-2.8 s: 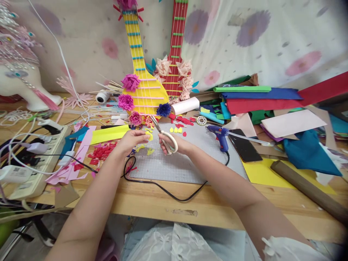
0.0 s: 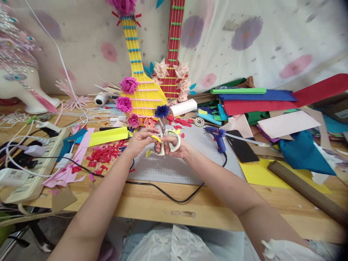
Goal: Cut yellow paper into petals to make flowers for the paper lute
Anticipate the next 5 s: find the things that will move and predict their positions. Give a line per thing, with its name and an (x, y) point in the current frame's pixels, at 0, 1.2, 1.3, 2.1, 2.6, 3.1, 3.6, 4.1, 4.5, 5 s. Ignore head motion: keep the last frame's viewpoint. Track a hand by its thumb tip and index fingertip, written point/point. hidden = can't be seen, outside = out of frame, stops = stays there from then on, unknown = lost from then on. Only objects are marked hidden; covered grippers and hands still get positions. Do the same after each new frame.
white-handled scissors: (166, 137) (174, 141) (174, 141) (174, 143) (170, 144) (164, 145) (170, 132) (171, 131) (175, 141) (174, 142)
small yellow paper petal piece: (156, 138) (158, 132) (159, 132) (161, 133) (154, 136) (147, 138) (157, 137) (160, 138) (157, 136) (155, 135)
left hand: (157, 139)/(158, 138) (160, 131)/(157, 133) (163, 131)/(158, 133) (163, 132)/(161, 134) (157, 133)/(153, 135) (150, 137)/(146, 139) (159, 138)/(156, 138) (164, 140)/(161, 139) (159, 136)/(157, 137) (159, 134)/(157, 134)
right hand: (157, 138)/(159, 140) (169, 147)/(176, 150) (169, 147)/(177, 151) (168, 147)/(175, 149) (163, 149)/(170, 150) (159, 152)/(167, 152) (156, 141)/(165, 135) (160, 140)/(168, 134) (170, 150)/(178, 143) (170, 148)/(178, 143)

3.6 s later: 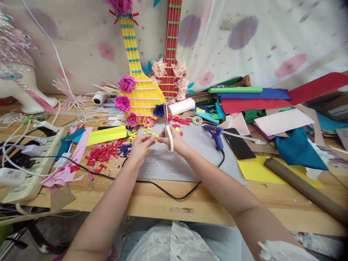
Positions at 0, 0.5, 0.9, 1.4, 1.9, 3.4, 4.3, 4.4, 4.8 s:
white-handled scissors: (168, 130) (169, 129) (173, 140) (172, 140) (171, 141) (169, 141) (174, 131) (174, 131) (180, 132)
small yellow paper petal piece: (155, 136) (158, 136) (155, 134) (154, 133) (153, 132) (153, 135) (160, 139) (162, 138) (168, 140)
left hand: (157, 136)/(154, 136) (163, 138)/(160, 137) (157, 134)/(156, 136) (158, 132)/(156, 133) (158, 132)/(155, 133) (155, 135)/(152, 137) (163, 138)/(160, 139) (165, 138)/(161, 139) (167, 136)/(165, 137)
right hand: (155, 139)/(163, 133) (158, 138)/(166, 133) (168, 148)/(176, 142) (169, 146)/(176, 141) (165, 149)/(173, 142) (163, 149)/(170, 141) (163, 139)/(169, 136) (163, 140)/(169, 136) (168, 142)/(176, 136)

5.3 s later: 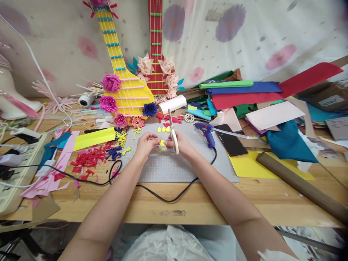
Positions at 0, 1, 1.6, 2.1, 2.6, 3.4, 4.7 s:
white-handled scissors: (173, 133) (177, 131) (179, 131) (176, 133) (170, 134) (164, 143) (154, 143)
small yellow paper petal piece: (162, 144) (168, 140) (168, 140) (165, 142) (162, 149) (147, 135) (143, 137)
left hand: (163, 138)/(156, 137) (163, 135)/(161, 132) (166, 134)/(165, 131) (168, 142)/(161, 139) (166, 145)/(162, 140) (148, 134)/(144, 136) (143, 136)/(141, 138)
right hand: (162, 144)/(170, 138) (169, 141)/(176, 135) (170, 141)/(176, 135) (167, 143)/(172, 139) (165, 149)/(169, 141) (161, 154)/(167, 145) (150, 150)/(159, 143)

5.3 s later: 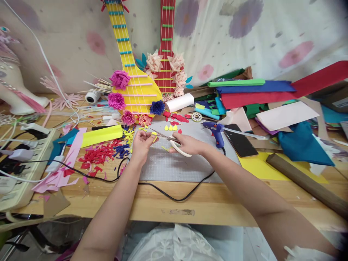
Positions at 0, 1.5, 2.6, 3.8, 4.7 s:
white-handled scissors: (172, 141) (158, 132) (167, 139) (165, 139) (161, 139)
small yellow paper petal piece: (154, 134) (139, 140) (155, 130) (150, 131) (148, 133)
left hand: (156, 136)/(145, 136) (142, 140)/(129, 139) (156, 129)/(154, 129) (151, 131)/(150, 130) (150, 133)/(142, 138)
right hand: (168, 152)/(173, 144) (148, 140)/(157, 136) (165, 144)/(171, 139) (165, 143)/(169, 138) (158, 145)/(163, 138)

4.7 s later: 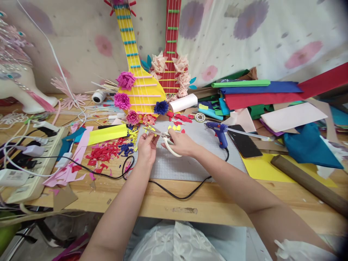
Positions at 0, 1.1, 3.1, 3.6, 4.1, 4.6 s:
white-handled scissors: (165, 138) (170, 139) (200, 130) stops
small yellow paper petal piece: (153, 132) (153, 132) (186, 126) stops
left hand: (154, 132)/(147, 136) (154, 133)/(147, 137) (186, 128)/(185, 117) (187, 129)/(194, 126) (194, 124)/(198, 122) (183, 115)/(185, 111)
right hand: (162, 144)/(167, 137) (164, 143)/(170, 139) (195, 134)/(201, 133) stops

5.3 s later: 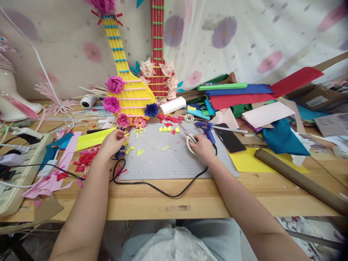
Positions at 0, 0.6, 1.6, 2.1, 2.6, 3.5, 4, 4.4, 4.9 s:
folded yellow paper strip: (191, 108) (191, 108) (191, 108) (186, 103) (175, 124) (165, 138) (164, 143) (165, 144) (166, 141)
left hand: (129, 138)/(126, 136) (130, 141)/(129, 136) (129, 133)/(125, 125) (130, 134)/(131, 127) (179, 164)/(184, 154) (166, 139)/(163, 139) (163, 141)/(160, 142) (164, 142)/(161, 142) (166, 144)/(160, 135)
right hand: (188, 140)/(191, 141) (192, 143)/(198, 142) (196, 105)/(196, 101) (190, 104)/(190, 103) (175, 126)/(178, 125) (166, 142)/(167, 139) (167, 143)/(166, 136) (166, 145)/(165, 138) (168, 143)/(168, 133)

